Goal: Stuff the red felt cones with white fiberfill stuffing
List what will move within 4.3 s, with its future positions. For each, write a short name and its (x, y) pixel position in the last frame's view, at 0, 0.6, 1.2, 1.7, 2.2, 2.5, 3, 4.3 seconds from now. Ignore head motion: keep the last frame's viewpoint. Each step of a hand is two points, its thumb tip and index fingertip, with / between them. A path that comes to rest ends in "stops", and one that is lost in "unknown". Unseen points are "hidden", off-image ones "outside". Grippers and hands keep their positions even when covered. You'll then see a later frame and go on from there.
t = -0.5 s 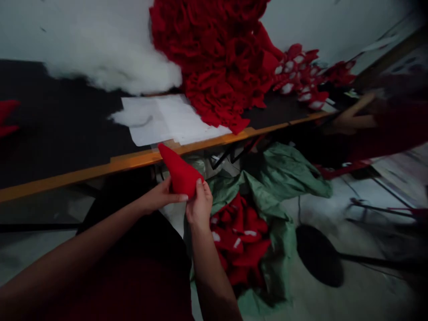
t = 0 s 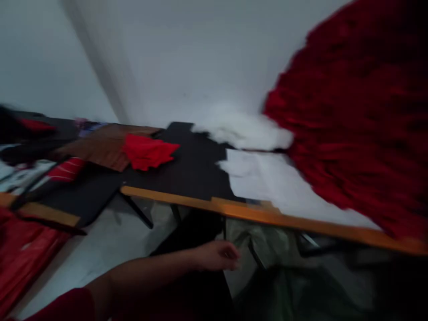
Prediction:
red felt cone: hidden (132, 142) (186, 152) (186, 152) (186, 152) (190, 159) (196, 162) (194, 153)
white fiberfill tuft: (237, 167) (237, 167) (227, 153) (236, 154) (253, 161) (213, 175) (214, 175) hidden
left hand: (241, 268)/(236, 259) (147, 154)/(150, 155) (208, 164)/(206, 139) (227, 159)/(228, 159) (212, 160)/(219, 139) (190, 166)/(196, 162) (200, 167)/(206, 163) (209, 145)/(216, 149)

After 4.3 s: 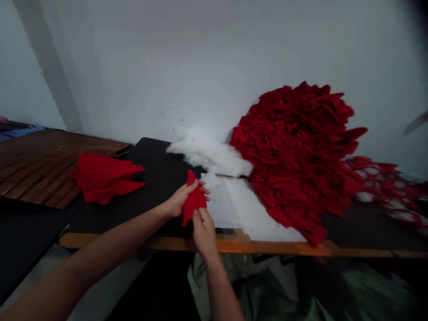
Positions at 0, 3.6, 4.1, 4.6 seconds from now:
left hand: (198, 179)/(204, 184) (190, 182)/(192, 179) (197, 186)/(199, 184) (191, 180)/(199, 182)
right hand: (194, 209)/(187, 206) (191, 215)/(188, 192) (194, 203)/(188, 186) (190, 217)/(185, 198)

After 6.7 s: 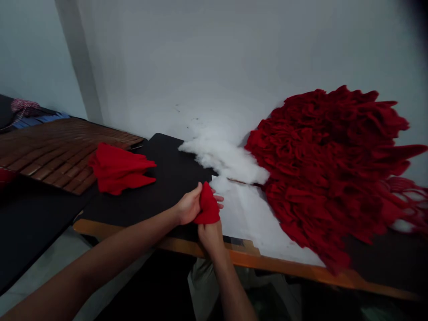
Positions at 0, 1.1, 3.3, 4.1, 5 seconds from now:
red felt cone: (208, 205) (199, 198) (195, 183) (192, 195) (192, 196)
small white fiberfill tuft: (220, 185) (220, 185) (198, 201) (194, 201) (193, 200)
left hand: (203, 183)/(214, 191) (193, 175)/(203, 181) (203, 182)/(211, 194) (189, 172)/(194, 180) (189, 172)/(190, 181)
right hand: (201, 208)/(203, 190) (198, 215)/(190, 204) (197, 199)/(194, 183) (208, 205)/(206, 190) (216, 195)/(208, 194)

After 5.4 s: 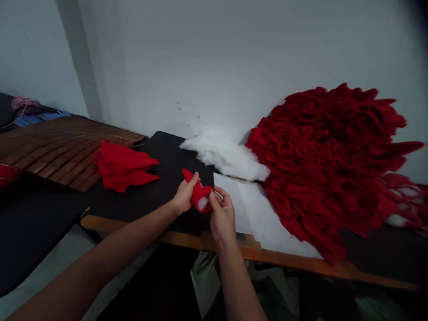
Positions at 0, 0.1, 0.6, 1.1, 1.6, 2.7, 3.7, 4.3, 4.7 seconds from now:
red felt cone: (199, 192) (197, 192) (200, 192) (201, 192) (202, 191) (201, 195) (209, 194) (197, 187) (196, 185)
left hand: (198, 171)/(199, 179) (200, 173)/(200, 180) (203, 175)/(201, 178) (195, 169)/(203, 178) (196, 171)/(203, 176) (198, 173)/(201, 180) (209, 182)/(211, 182) (194, 170)/(200, 177) (191, 171)/(196, 179)
right hand: (211, 193)/(214, 189) (207, 193)/(213, 189) (217, 199)/(222, 198) (203, 211)/(196, 197) (202, 214)/(195, 196) (199, 223)/(195, 207) (202, 213)/(207, 195) (192, 212)/(195, 192) (225, 184)/(221, 175)

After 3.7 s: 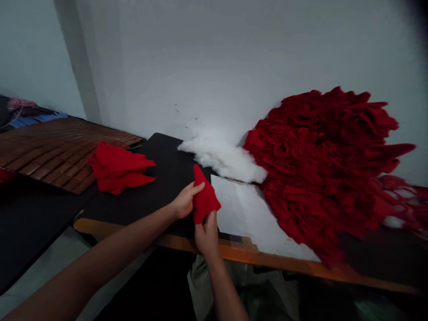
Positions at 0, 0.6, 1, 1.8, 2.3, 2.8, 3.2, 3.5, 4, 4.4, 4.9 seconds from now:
red felt cone: (204, 196) (192, 189) (192, 187) (197, 201) (197, 201) (197, 201) (197, 201) (197, 201) (197, 201) (197, 201) (193, 201)
large white fiberfill tuft: hidden hidden hidden hidden hidden (239, 190) (245, 188) (238, 191) (239, 190) (283, 219) (219, 242)
left hand: (205, 184)/(207, 184) (190, 172)/(196, 179) (188, 172)/(193, 180) (216, 186)/(221, 168) (224, 178)/(227, 169) (228, 183)/(228, 184) (224, 192)/(234, 178) (229, 192)/(241, 182) (230, 192)/(239, 185) (231, 194)/(240, 175) (190, 199)/(194, 197)
right hand: (198, 216)/(203, 197) (188, 215)/(191, 194) (221, 186)/(218, 177) (227, 176)/(222, 173) (223, 185)/(221, 181) (241, 181)/(238, 182) (243, 192)/(252, 182) (233, 197)/(230, 194) (236, 195)/(235, 190) (283, 214)/(280, 210) (216, 241)/(214, 234)

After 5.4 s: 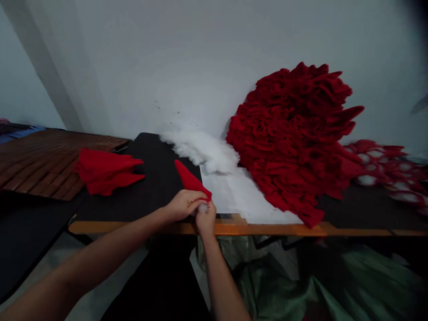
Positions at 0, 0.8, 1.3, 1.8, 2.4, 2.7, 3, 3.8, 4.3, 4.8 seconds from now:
red felt cone: (191, 182) (197, 176) (198, 177) (201, 179) (210, 181) (210, 185) stops
large white fiberfill tuft: (203, 208) (198, 201) (195, 193) (201, 193) (207, 194) (208, 194) (206, 196) (208, 202) (213, 198) (210, 194)
left hand: (205, 201)/(211, 202) (204, 180)/(200, 174) (197, 171)/(203, 178) (203, 180)/(208, 181) (205, 191)/(206, 179) (203, 196)/(209, 185) (196, 190)/(201, 186) (200, 193)/(206, 189) (210, 200)/(212, 189) (198, 192)/(206, 189)
right hand: (199, 203)/(195, 196) (198, 198)/(196, 183) (196, 200)/(195, 178) (205, 188)/(207, 178) (208, 192)/(210, 182) (208, 191)/(211, 181) (213, 197)/(213, 191) (216, 197)/(219, 188) (217, 195)/(221, 189) (214, 193)/(218, 188)

